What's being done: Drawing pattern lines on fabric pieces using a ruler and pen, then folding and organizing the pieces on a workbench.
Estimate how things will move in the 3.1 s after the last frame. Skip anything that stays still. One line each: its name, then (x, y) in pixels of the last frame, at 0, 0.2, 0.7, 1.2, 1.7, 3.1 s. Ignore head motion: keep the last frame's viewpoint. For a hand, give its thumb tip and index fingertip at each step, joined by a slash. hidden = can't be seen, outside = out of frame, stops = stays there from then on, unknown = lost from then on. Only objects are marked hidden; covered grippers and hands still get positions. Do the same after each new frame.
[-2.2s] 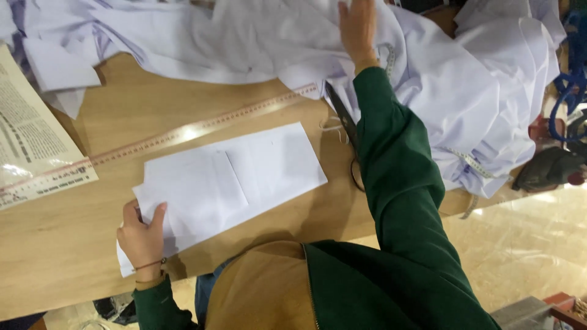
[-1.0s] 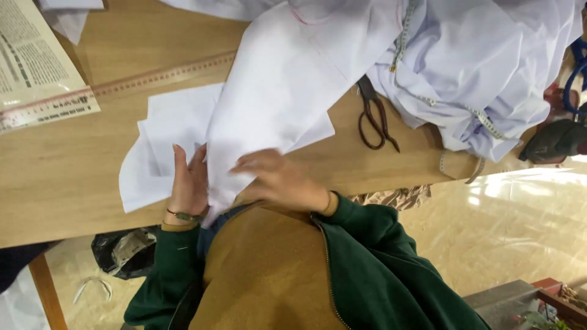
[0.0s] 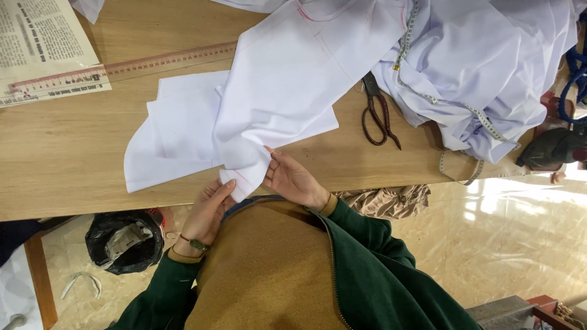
large white bodice fabric piece with red lines: (298, 75) (297, 76) (291, 87) (265, 109) (257, 116) (213, 93)
left hand: (234, 180)/(230, 186) (229, 177)/(225, 188) (197, 204)/(200, 199) (118, 181)/(143, 161) (100, 154)/(116, 146) (145, 165)/(150, 157)
right hand: (273, 154)/(266, 148) (269, 155)/(266, 155) (298, 125)/(279, 129) (350, 103)/(330, 84) (380, 75)/(363, 61) (330, 110)/(322, 108)

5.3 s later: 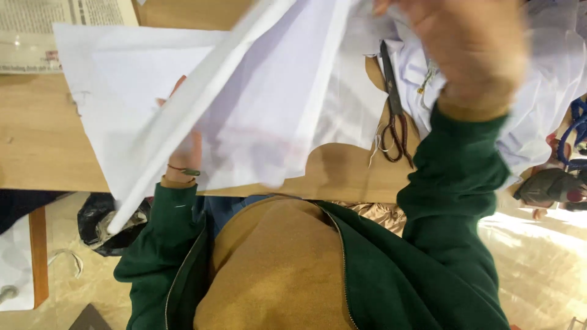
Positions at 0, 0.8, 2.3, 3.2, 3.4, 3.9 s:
large white bodice fabric piece with red lines: (252, 96) (222, 117) (229, 114) (248, 104) (220, 99) (216, 114)
stack of small white fabric pieces: (151, 78) (199, 99) (218, 96) (237, 93) hidden hidden
left hand: (215, 131)/(211, 130) (111, 125)/(100, 108) (143, 118)/(119, 101) (144, 115)/(125, 100) stops
right hand: outside (357, 99)/(368, 94) (295, 89)/(306, 72) (270, 97)/(287, 77) (229, 116)/(239, 86) (210, 122)/(223, 99)

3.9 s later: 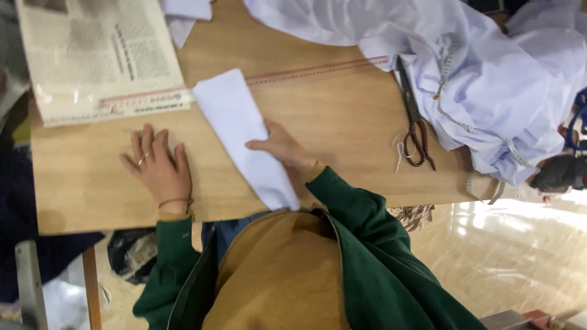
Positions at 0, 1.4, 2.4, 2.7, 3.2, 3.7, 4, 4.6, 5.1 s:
large white bodice fabric piece with red lines: (246, 138) (205, 141) (255, 136) (233, 147) (182, 168) (198, 168) (193, 170) (186, 179) (159, 179)
large tailor's scissors: (414, 117) (414, 117) (414, 117) (414, 117) (413, 117) (361, 121) (290, 125) (278, 107) (368, 128)
long thin white fabric strip: hidden hidden (293, 84) (261, 88) stops
left hand: (182, 145)/(165, 132) (194, 141)/(200, 136) (250, 133)/(271, 129) (220, 145)/(248, 153) (171, 171)/(201, 170) (187, 171)/(213, 166) (181, 172)/(206, 162) (176, 185)/(197, 170) (149, 187)/(172, 169)
right hand: (243, 146)/(249, 122) outside (279, 191)/(275, 192) (358, 146)/(360, 137) (412, 153)/(427, 131) (366, 151)/(358, 144) (312, 130)/(292, 127) (299, 129)/(291, 110) (364, 150)/(379, 130)

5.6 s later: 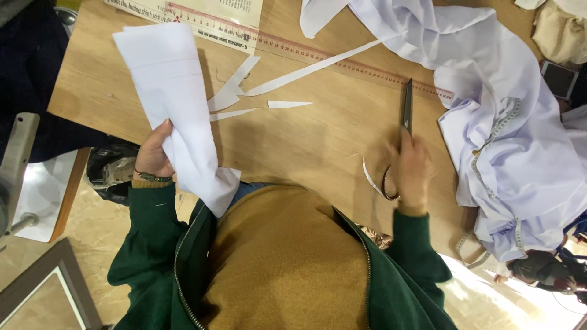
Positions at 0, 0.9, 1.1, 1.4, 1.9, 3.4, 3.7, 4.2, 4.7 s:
large white bodice fabric piece with red lines: (179, 115) (251, 106) (214, 90) (276, 118) (300, 182) (309, 131) (310, 133) stops
large tailor's scissors: (405, 138) (418, 144) stops
long thin white fabric strip: (292, 77) (285, 125) (281, 134) (278, 170) (294, 156) (311, 153) (336, 142) (348, 145) (345, 153)
left hand: (165, 119)/(191, 114) (237, 97)/(255, 100) (214, 80)/(225, 80) (272, 138)/(259, 123) (281, 201)/(296, 172) (318, 159)/(313, 162) (312, 143)/(326, 138) (318, 130)/(328, 136) (324, 134)/(326, 144)
right hand: (383, 147)/(399, 130) (301, 136)/(297, 127) (317, 157)/(313, 156) (296, 179)/(289, 181) (314, 151)/(309, 156) (312, 124)/(295, 132) (360, 149)/(354, 144) (419, 151)/(432, 139) (391, 181)/(414, 156)

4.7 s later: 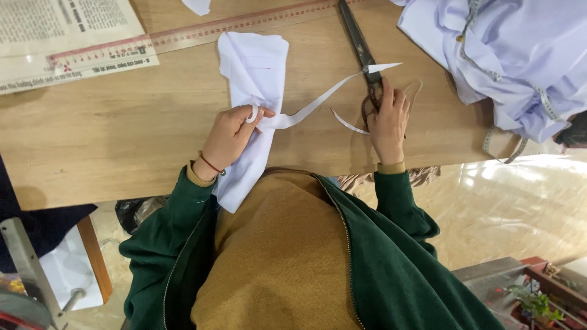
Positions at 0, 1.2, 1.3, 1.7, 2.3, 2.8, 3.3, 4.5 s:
large white bodice fabric piece with red lines: (252, 117) (263, 113) (263, 112) (259, 112) stops
large tailor's scissors: (370, 72) (349, 171) (342, 163) (352, 122) (352, 84) (355, 90) stops
long thin white fabric strip: (298, 116) (297, 116) (296, 115) (280, 116) (277, 112) (269, 115) stops
left hand: (261, 111)/(272, 118) (269, 111)/(280, 120) (268, 112)/(280, 121) (270, 111)/(277, 120) (269, 109)/(281, 105) (268, 114)/(278, 112) (271, 124)/(272, 113) (246, 115)/(235, 118)
right hand: (374, 116)/(385, 78) (366, 179)/(341, 177) (356, 172)/(337, 169) (340, 141)/(353, 138) (349, 115)/(367, 86) (282, 122)/(280, 109) (268, 131)/(275, 121) (295, 118)/(301, 110)

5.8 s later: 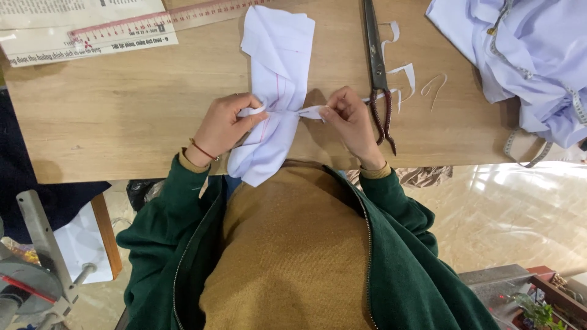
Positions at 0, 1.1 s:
large white bodice fabric piece with red lines: (273, 97) (286, 87)
long thin white fabric strip: (286, 113) (290, 97)
left hand: (266, 115)/(259, 114) (284, 96)/(285, 101)
right hand: (320, 107)/(325, 106) (301, 111)/(313, 92)

